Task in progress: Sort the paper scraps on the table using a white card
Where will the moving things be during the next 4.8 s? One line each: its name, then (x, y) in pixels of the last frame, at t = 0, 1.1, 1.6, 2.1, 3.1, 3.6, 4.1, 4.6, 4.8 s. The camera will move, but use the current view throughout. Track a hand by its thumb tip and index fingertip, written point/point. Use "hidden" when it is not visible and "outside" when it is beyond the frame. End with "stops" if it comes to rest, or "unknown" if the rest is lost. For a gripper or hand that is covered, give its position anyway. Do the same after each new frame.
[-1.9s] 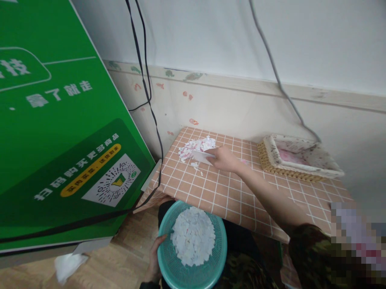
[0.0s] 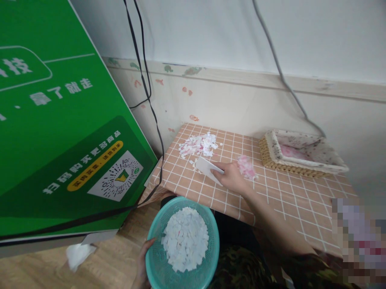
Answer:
white card: (207, 169) (185, 194) (202, 167) (202, 162) (184, 182) (209, 168) (215, 157) (210, 156) (206, 157)
teal plastic colander: (183, 243) (222, 258) (220, 249) (201, 243) (185, 235) (185, 237) (201, 240) (200, 236) (199, 237)
left hand: (157, 239)/(160, 239) (191, 239)/(198, 235) (190, 235)/(197, 231) (174, 231)/(178, 230) (158, 225)/(164, 223) (159, 228)/(162, 227) (175, 231)/(179, 232) (175, 226)/(179, 227) (175, 227)/(180, 227)
right hand: (215, 170)/(209, 168) (196, 195)/(189, 192) (205, 170)/(200, 166) (209, 168)/(205, 166) (196, 188)/(188, 183) (219, 173)/(213, 167) (223, 161)/(218, 157) (219, 159)/(213, 155) (216, 160)/(209, 157)

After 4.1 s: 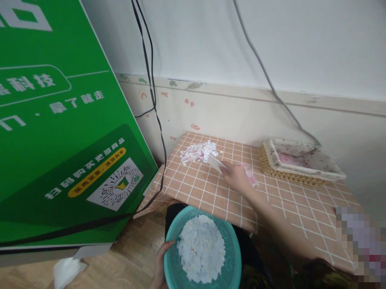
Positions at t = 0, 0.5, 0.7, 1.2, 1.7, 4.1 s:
white card: (216, 164) (210, 162) (207, 164) (195, 180) (240, 174) (222, 155)
right hand: (223, 167)/(219, 163) (219, 166)/(213, 161) (216, 167)/(210, 164) (206, 193)/(196, 182) (239, 182)/(235, 172) (229, 157)/(225, 156)

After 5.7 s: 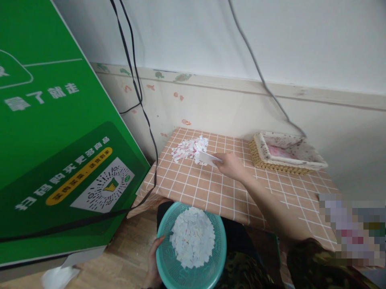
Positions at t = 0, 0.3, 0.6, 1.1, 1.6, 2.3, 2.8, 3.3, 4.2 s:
white card: (209, 159) (208, 160) (213, 157) (206, 160) (208, 163) (209, 168) (200, 170) (206, 175) (194, 195)
right hand: (217, 160)/(213, 160) (217, 162)/(213, 162) (220, 159)/(215, 158) (214, 162)/(208, 160) (213, 167)/(206, 163) (217, 174)/(212, 170) (209, 174)/(202, 168) (216, 174)/(210, 173) (210, 208)/(197, 199)

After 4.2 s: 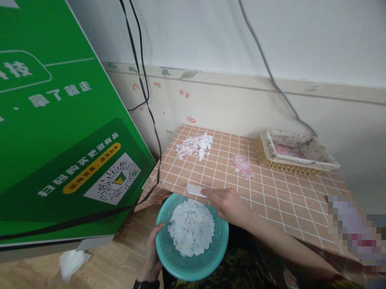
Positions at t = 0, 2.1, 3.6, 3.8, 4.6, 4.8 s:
white card: (197, 190) (209, 154) (215, 159) (217, 160) (216, 153) (218, 158)
right hand: (213, 203)/(200, 194) (218, 155)/(213, 153) (223, 161)/(221, 163) (225, 163)/(222, 164) (223, 153)/(217, 151) (224, 154)/(219, 156)

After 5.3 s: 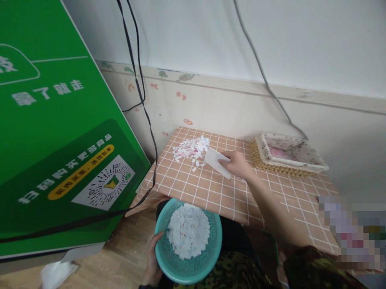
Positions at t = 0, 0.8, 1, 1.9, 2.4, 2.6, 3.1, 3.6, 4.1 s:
white card: (217, 162) (208, 166) (208, 163) (202, 159) (194, 163) (190, 173) (213, 153) stops
small clump of white paper scraps: (195, 165) (195, 168) (194, 169) (194, 169) (194, 169) (193, 175) (192, 192) stops
right hand: (221, 161)/(217, 161) (214, 165)/(209, 165) (213, 163)/(207, 161) (208, 162)/(203, 160) (203, 168)/(196, 164) (203, 182)/(193, 176) (222, 154)/(217, 153) (220, 155)/(214, 153) (218, 153)/(213, 153)

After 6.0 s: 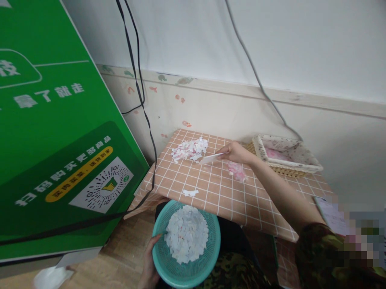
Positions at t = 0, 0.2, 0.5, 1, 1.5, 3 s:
white card: (211, 158) (211, 172) (214, 175) (215, 161) (198, 177) (203, 192)
left hand: (162, 236)/(165, 234) (162, 235)/(165, 234) (163, 235)/(166, 233) (161, 236)/(164, 235) (153, 239)/(157, 237) (153, 244)/(157, 240)
right hand: (220, 158)/(216, 158) (215, 170)/(213, 170) (219, 174)/(218, 177) (221, 164)/(219, 165) (208, 179)/(202, 177) (212, 193)/(205, 186)

